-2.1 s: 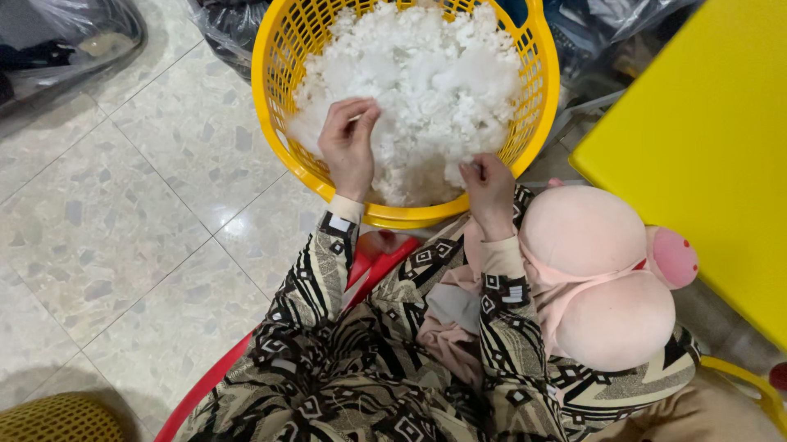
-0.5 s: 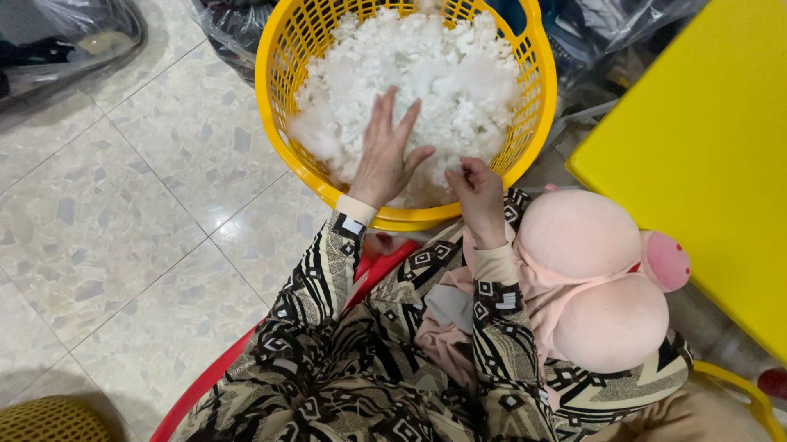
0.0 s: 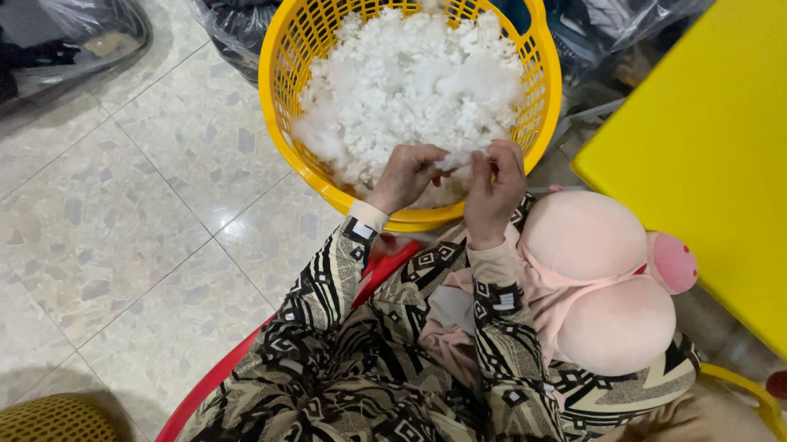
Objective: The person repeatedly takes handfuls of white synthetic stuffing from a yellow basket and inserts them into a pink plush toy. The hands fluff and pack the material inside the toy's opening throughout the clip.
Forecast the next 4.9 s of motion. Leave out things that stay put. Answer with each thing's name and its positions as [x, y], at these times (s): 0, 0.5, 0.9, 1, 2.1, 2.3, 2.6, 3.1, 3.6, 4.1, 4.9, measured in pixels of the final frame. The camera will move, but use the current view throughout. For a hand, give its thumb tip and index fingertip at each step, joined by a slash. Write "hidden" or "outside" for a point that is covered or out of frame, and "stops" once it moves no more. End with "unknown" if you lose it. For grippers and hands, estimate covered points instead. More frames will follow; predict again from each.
pink plush pig toy: [575, 286] [575, 286] [575, 286] [575, 286] [575, 286] [559, 292] [564, 310] [575, 321] [582, 312] [592, 302] [575, 296]
clump of white stuffing: [455, 160] [407, 139] [406, 138] [409, 140] hidden hidden hidden hidden hidden hidden hidden
left hand: [439, 168]/[450, 160] [412, 149]/[407, 130] [414, 146]/[409, 132] [416, 147]/[411, 134] [479, 186]/[484, 163] [507, 303]/[509, 292] [483, 337]/[511, 315] [481, 241]/[488, 237] [541, 325]/[561, 300] [532, 304]/[549, 290] [515, 336]/[520, 312]
right hand: [477, 153]/[485, 158] [454, 135]/[503, 85] [444, 155]/[486, 99] [442, 166]/[474, 114] [547, 274]/[554, 257] [513, 351]/[523, 331] [550, 367]/[552, 349] [623, 380]/[628, 377] [654, 355]/[660, 352] [607, 345]/[621, 334] [584, 312]/[596, 311]

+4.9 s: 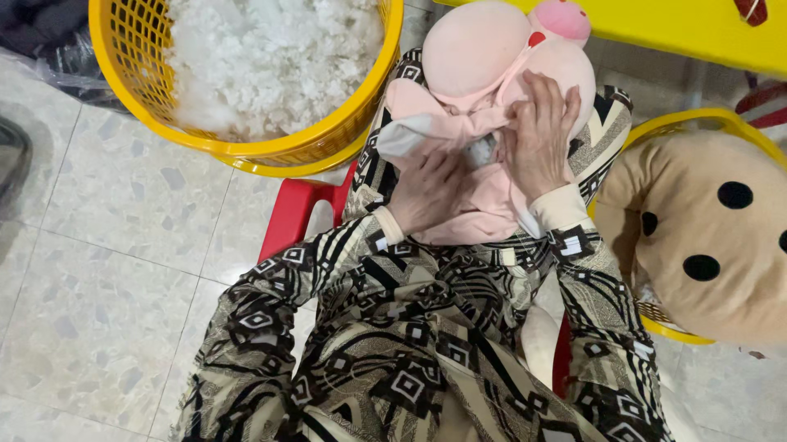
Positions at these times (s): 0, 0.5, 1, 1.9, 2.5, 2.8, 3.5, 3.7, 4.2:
pink plush pig toy: [492, 117] [495, 116] [495, 111] [495, 120] [490, 116] [481, 109] [470, 110] [472, 107] [463, 104]
clump of white stuffing: [480, 152] [472, 170] [465, 190] [465, 162] [451, 158] [435, 141] [423, 121] [413, 111] outside
left hand: [466, 190]/[458, 167] [465, 182]/[477, 170] [435, 209]/[445, 197] [457, 196]/[460, 134] [426, 158]/[441, 140] [444, 153]/[433, 123] [433, 119]/[432, 112] [429, 100]/[422, 102] outside
right hand: [509, 125]/[514, 115] [501, 153]/[494, 138] [490, 175]/[486, 158] [465, 185]/[479, 127] [442, 194]/[481, 116] [429, 160]/[437, 128] [436, 164]/[435, 138] [426, 170]/[429, 142] [426, 165]/[433, 114]

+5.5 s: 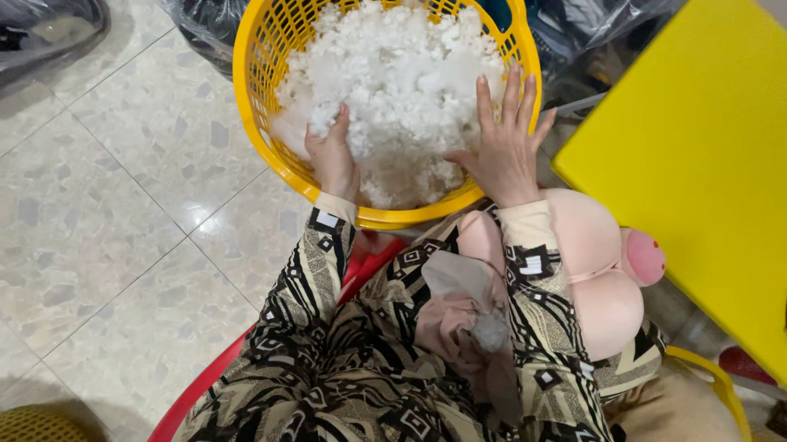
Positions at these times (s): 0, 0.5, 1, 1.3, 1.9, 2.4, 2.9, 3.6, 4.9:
clump of white stuffing: [338, 126] [389, 130] [428, 145] [430, 148] [436, 149] [432, 153] [431, 148] [422, 125] [366, 152]
left hand: [345, 108]/[339, 100] [393, 123]/[377, 103] [416, 143]/[423, 129] [351, 105]/[351, 105] [377, 118]/[327, 63] [418, 156]/[434, 136] [388, 110]/[364, 63] [428, 132]/[421, 111] [374, 140]/[375, 131]
right hand: [450, 158]/[486, 84] [408, 163]/[448, 84] [427, 155]/[428, 138] [423, 158]/[428, 140] [434, 152]/[441, 130] [424, 158]/[429, 135] [431, 155]/[431, 137] [479, 146]/[453, 110] [418, 137]/[453, 80]

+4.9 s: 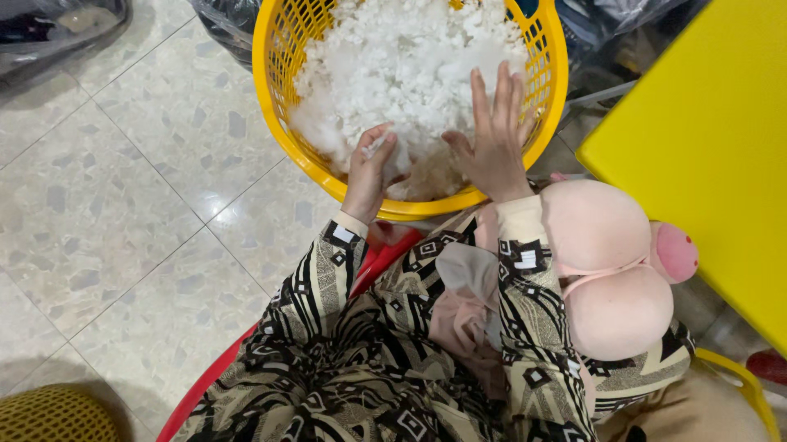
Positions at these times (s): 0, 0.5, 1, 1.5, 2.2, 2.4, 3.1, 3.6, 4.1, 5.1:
clump of white stuffing: [384, 150] [435, 176] [388, 129] [393, 132] [454, 149] [449, 156] [456, 167] [459, 147] [428, 139] [446, 142]
left hand: [392, 137]/[392, 127] [440, 181]/[441, 174] [403, 119]/[405, 120] [403, 121]/[402, 114] [444, 136]/[458, 126] [455, 150]/[454, 141] [441, 125]/[399, 75] [449, 147]/[455, 133] [440, 141]/[437, 133] [441, 136]/[445, 130]
right hand: [439, 134]/[476, 74] [451, 161]/[447, 151] [572, 90]/[581, 75] [456, 134]/[499, 65] [448, 165]/[468, 129] [447, 166]/[450, 155] [449, 161]/[458, 151] [465, 163]/[485, 131] [560, 144]/[568, 130] [471, 142]/[470, 130]

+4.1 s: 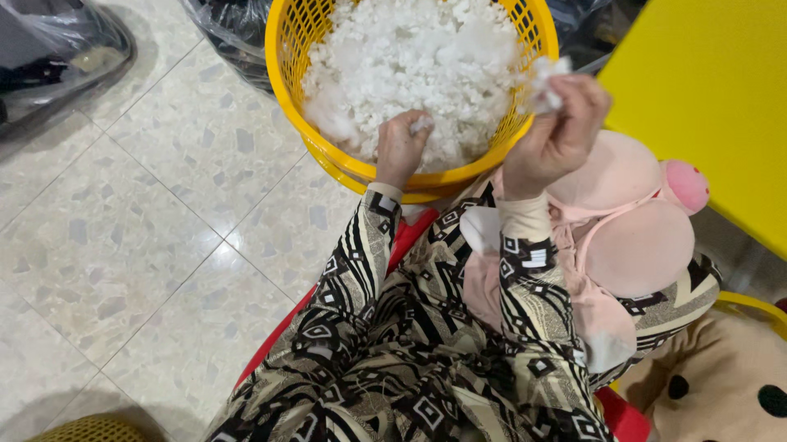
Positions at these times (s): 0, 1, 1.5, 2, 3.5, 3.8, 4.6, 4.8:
pink plush pig toy: [587, 239] [587, 239] [587, 239] [587, 239] [616, 254] [617, 250] [629, 254] [629, 254]
clump of white stuffing: [421, 125] [438, 125] [401, 115] hidden hidden hidden hidden hidden
clump of white stuffing: hidden hidden hidden [537, 277] [594, 295] [648, 319] [623, 293] [621, 295]
left hand: [432, 126]/[429, 118] [433, 122]/[437, 116] [407, 113]/[408, 103] [438, 132]/[413, 71] [500, 286]/[546, 220] [505, 273]/[541, 207] [596, 290]/[602, 270] [601, 301]/[611, 269]
right hand: [546, 101]/[551, 86] [462, 119]/[459, 107] [479, 99]/[524, 28] [528, 158]/[574, 92] [621, 311]/[612, 285] [676, 330]/[675, 309] [590, 314]/[676, 283] [574, 304]/[639, 260]

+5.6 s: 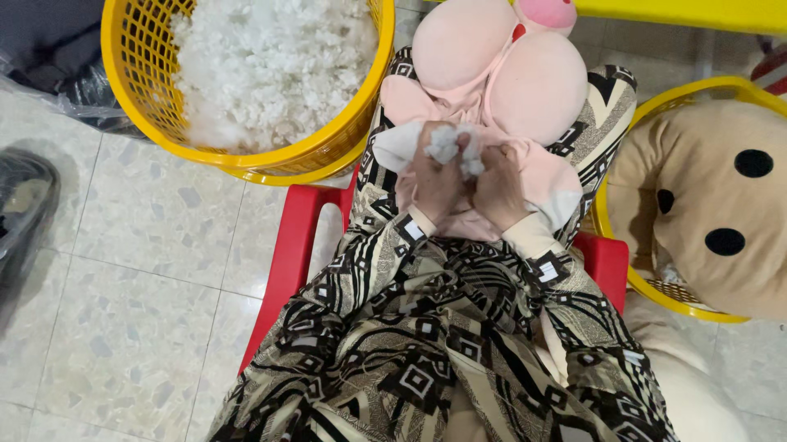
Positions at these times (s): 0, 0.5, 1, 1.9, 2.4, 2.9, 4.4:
pink plush pig toy: [488, 110] [483, 112] [489, 61] stops
clump of white stuffing: [453, 147] [294, 46] [230, 58] [202, 45] [204, 29] [185, 34] [244, 17]
left hand: [461, 137]/[456, 135] [240, 31]/[270, 21] [177, 54]/[200, 30] [213, 37]/[201, 40] [181, 23]/[201, 15] [239, 47]/[227, 37] [246, 45]/[251, 43]
right hand: [478, 179]/[473, 164] [455, 193]/[449, 138] [264, 86]/[253, 26] outside [252, 22]/outside [220, 32]/[214, 24] [257, 46]/[244, 3]

